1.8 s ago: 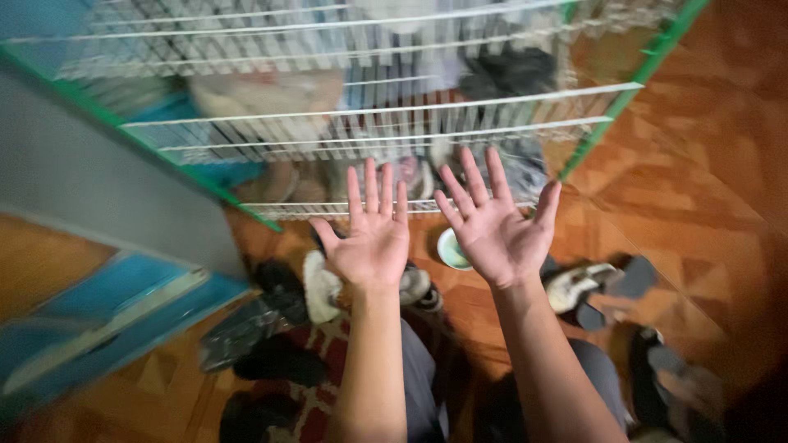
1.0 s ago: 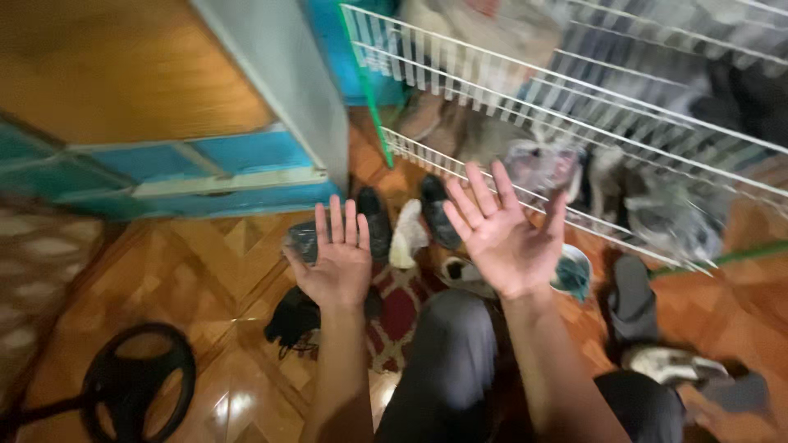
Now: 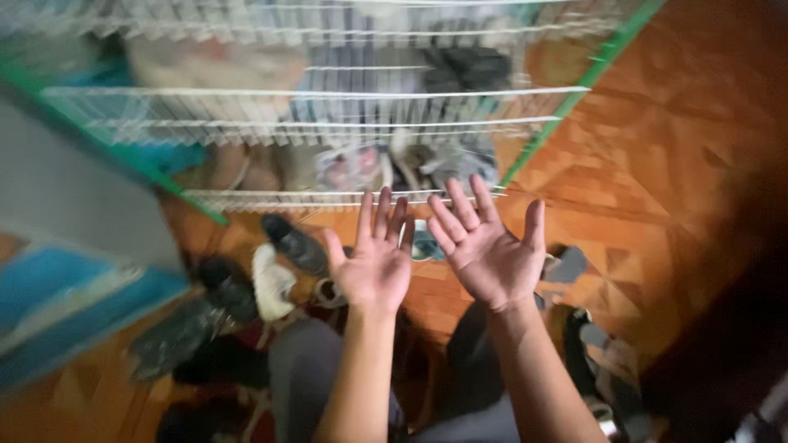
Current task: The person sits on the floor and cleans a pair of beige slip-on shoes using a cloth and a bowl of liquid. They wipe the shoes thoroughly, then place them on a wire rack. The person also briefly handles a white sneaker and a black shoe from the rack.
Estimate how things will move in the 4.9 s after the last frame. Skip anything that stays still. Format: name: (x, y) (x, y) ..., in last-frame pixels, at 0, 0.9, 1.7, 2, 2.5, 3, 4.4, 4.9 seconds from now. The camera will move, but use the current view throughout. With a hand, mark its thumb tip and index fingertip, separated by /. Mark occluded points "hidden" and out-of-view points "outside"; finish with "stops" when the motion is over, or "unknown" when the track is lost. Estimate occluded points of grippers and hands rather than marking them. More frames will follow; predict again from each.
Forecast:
beige shoe with lilac laces: hidden (776, 370) (776, 370) (776, 370) (776, 370) outside (664, 269) (532, 248)
beige shoe with lilac laces: hidden outside outside outside outside outside (718, 296) (577, 267)
left hand: (321, 226)/(370, 188) (717, 272)/outside outside (778, 333)/outside (766, 385)/(758, 380) outside/(786, 373) (646, 298)/(624, 269) (523, 285)/(503, 255)
right hand: (544, 199)/(474, 174) outside outside outside outside outside (723, 335)/(763, 309) (557, 314)/(573, 284)

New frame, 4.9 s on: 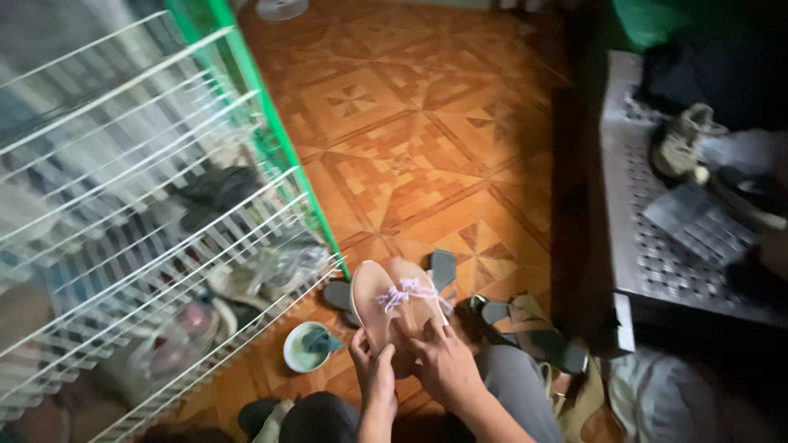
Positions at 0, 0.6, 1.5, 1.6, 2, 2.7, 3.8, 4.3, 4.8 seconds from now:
beige shoe with lilac laces: (377, 310) (264, 369) (288, 409) (293, 405) (326, 413) hidden (322, 391) (338, 377) (335, 343)
beige shoe with lilac laces: (417, 300) (304, 355) (332, 397) (340, 388) (368, 400) (350, 387) (383, 367) (385, 368) (390, 341)
left hand: (390, 345)/(365, 328) (295, 413)/(261, 395) (326, 428)/(325, 417) (352, 411)/(343, 414) (390, 402)/(380, 382) (356, 408)/(372, 411) outside outside/(394, 432) (398, 415)/(366, 402)
right hand: (412, 364)/(403, 332) outside/(301, 427) outside outside outside outside (424, 361)/(369, 378) (414, 358)/(374, 369) (427, 337)/(382, 337)

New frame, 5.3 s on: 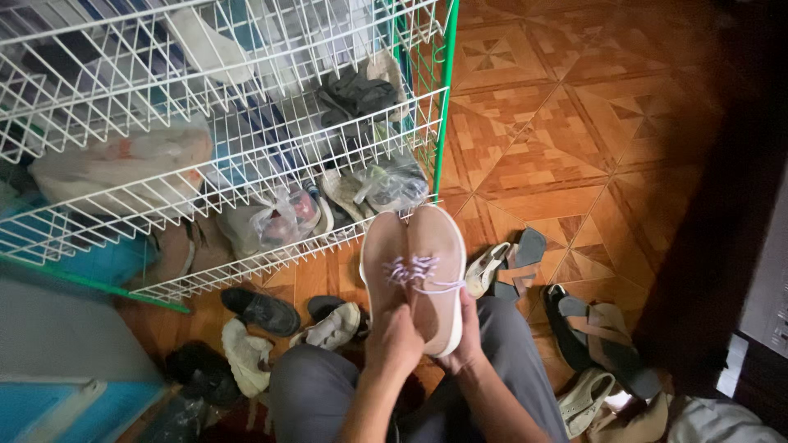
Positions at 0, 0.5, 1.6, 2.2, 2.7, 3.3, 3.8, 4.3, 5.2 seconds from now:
beige shoe with lilac laces: (385, 268) (318, 272) (343, 264) (318, 260) (314, 267) (316, 269) (325, 273) (346, 256) (526, 249)
beige shoe with lilac laces: (436, 277) (364, 275) (388, 277) (352, 266) (345, 272) (347, 275) (353, 279) (376, 268) (552, 284)
white bowl with teal rag: (372, 269) (372, 269) (372, 269) (372, 269) (379, 255) (378, 253) (384, 260) (405, 244) (624, 278)
left hand: (409, 329)/(409, 319) (333, 311)/(337, 303) (342, 304)/(345, 295) (324, 293)/(328, 294) (320, 293)/(322, 294) (324, 300)/(326, 300) (329, 298)/(331, 299) (351, 286)/(347, 290) (511, 294)/(503, 290)
right hand: (464, 287)/(421, 280) (387, 273)/(365, 279) (418, 265)/(412, 269) (403, 243)/(396, 247) (386, 283)/(387, 281) (382, 275)/(386, 276) (394, 283)/(400, 289) (422, 269)/(421, 275) (596, 314)/(587, 317)

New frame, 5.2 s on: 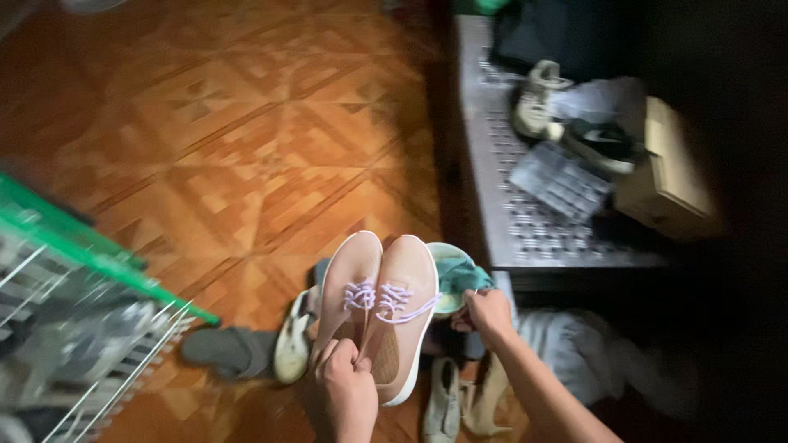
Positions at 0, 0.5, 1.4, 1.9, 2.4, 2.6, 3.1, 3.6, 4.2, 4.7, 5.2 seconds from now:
beige shoe with lilac laces: (350, 295) (382, 274) (343, 307) (329, 320) (309, 338) (316, 342) (342, 340) (364, 317) (431, 310) (461, 307) (457, 292)
beige shoe with lilac laces: (401, 315) (429, 300) (388, 332) (378, 342) (362, 355) (371, 358) (401, 356) (423, 338) (484, 334) (513, 337) (527, 325)
white bowl with teal rag: (452, 278) (509, 229) (473, 260) stops
large white cloth: (579, 357) (579, 357) (579, 357) (579, 357) (579, 357) (579, 357) (579, 357) (579, 357) (586, 372) (648, 370) outside
dark woven plastic bench: (548, 172) (548, 172) (543, 189) (540, 191) (544, 202) (540, 208) (557, 228) (576, 206) stops
left hand: (368, 360)/(353, 368) (393, 341)/(377, 344) (355, 377)/(338, 381) (343, 393)/(325, 398) (331, 413)/(313, 425) (340, 418)/(323, 431) (373, 421)/(355, 437) (385, 404)/(368, 410) (443, 383)/(432, 385) (477, 384)/(465, 385) (477, 396)/(458, 410)
right hand: (467, 296)/(461, 305) (521, 252)/(515, 261) (475, 316)/(476, 303) (466, 326)/(470, 316) (454, 346)/(460, 332) (449, 359)/(456, 347) (428, 382)/(444, 359) (472, 359)/(471, 362) (521, 380)/(526, 378) (589, 362)/(590, 359) (735, 412)/(722, 402)

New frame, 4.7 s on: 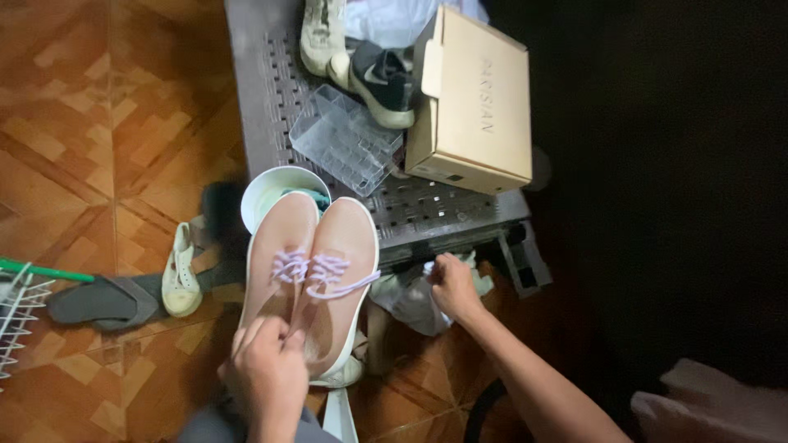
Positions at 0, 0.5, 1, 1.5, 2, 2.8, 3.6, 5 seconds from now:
beige shoe with lilac laces: (278, 266) (212, 273) (178, 304) (169, 309) (188, 300) (94, 334) outside outside
beige shoe with lilac laces: (336, 283) (300, 287) (301, 314) (298, 316) (303, 307) (228, 321) outside outside
large white cloth: (422, 299) outside outside outside outside (415, 373) hidden outside
left hand: (302, 334)/(286, 340) (256, 364)/(230, 385) (233, 408)/(205, 431) (197, 438)/(204, 433) (220, 415)/(223, 408) (142, 439)/(147, 438) outside outside
right hand: (437, 278)/(438, 275) (487, 319)/(473, 315) (688, 281)/(697, 269) (632, 251)/(643, 236) outside/(729, 175) (376, 221)/(360, 204) outside outside/(187, 425)

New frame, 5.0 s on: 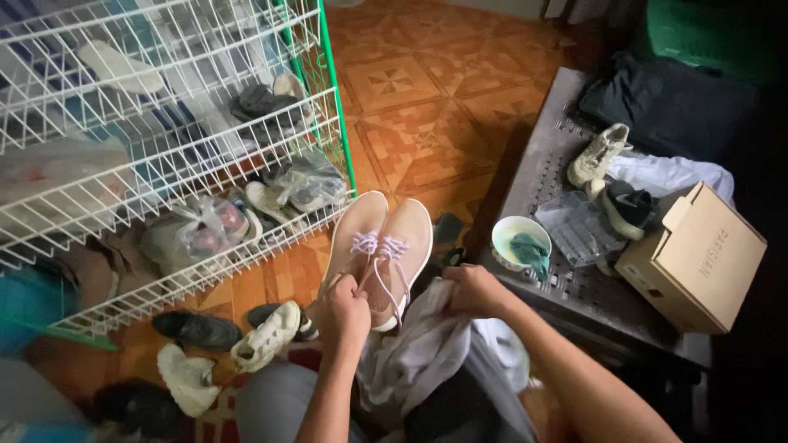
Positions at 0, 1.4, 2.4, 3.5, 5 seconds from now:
beige shoe with lilac laces: (356, 244) outside (362, 159) (330, 199) (412, 239)
beige shoe with lilac laces: (399, 260) (73, 262) (403, 180) (376, 210) (453, 257)
large white cloth: (437, 351) (151, 275) (472, 207) (598, 128) (598, 128)
left hand: (364, 292)/(355, 297) (41, 336)/(41, 335) (377, 215)/(366, 219) (342, 248)/(340, 250) (434, 324)/(421, 311)
right hand: (445, 313)/(446, 284) (169, 192)/(155, 151) (566, 114)/(569, 84) (406, 215)/(404, 194) (439, 279)/(448, 270)

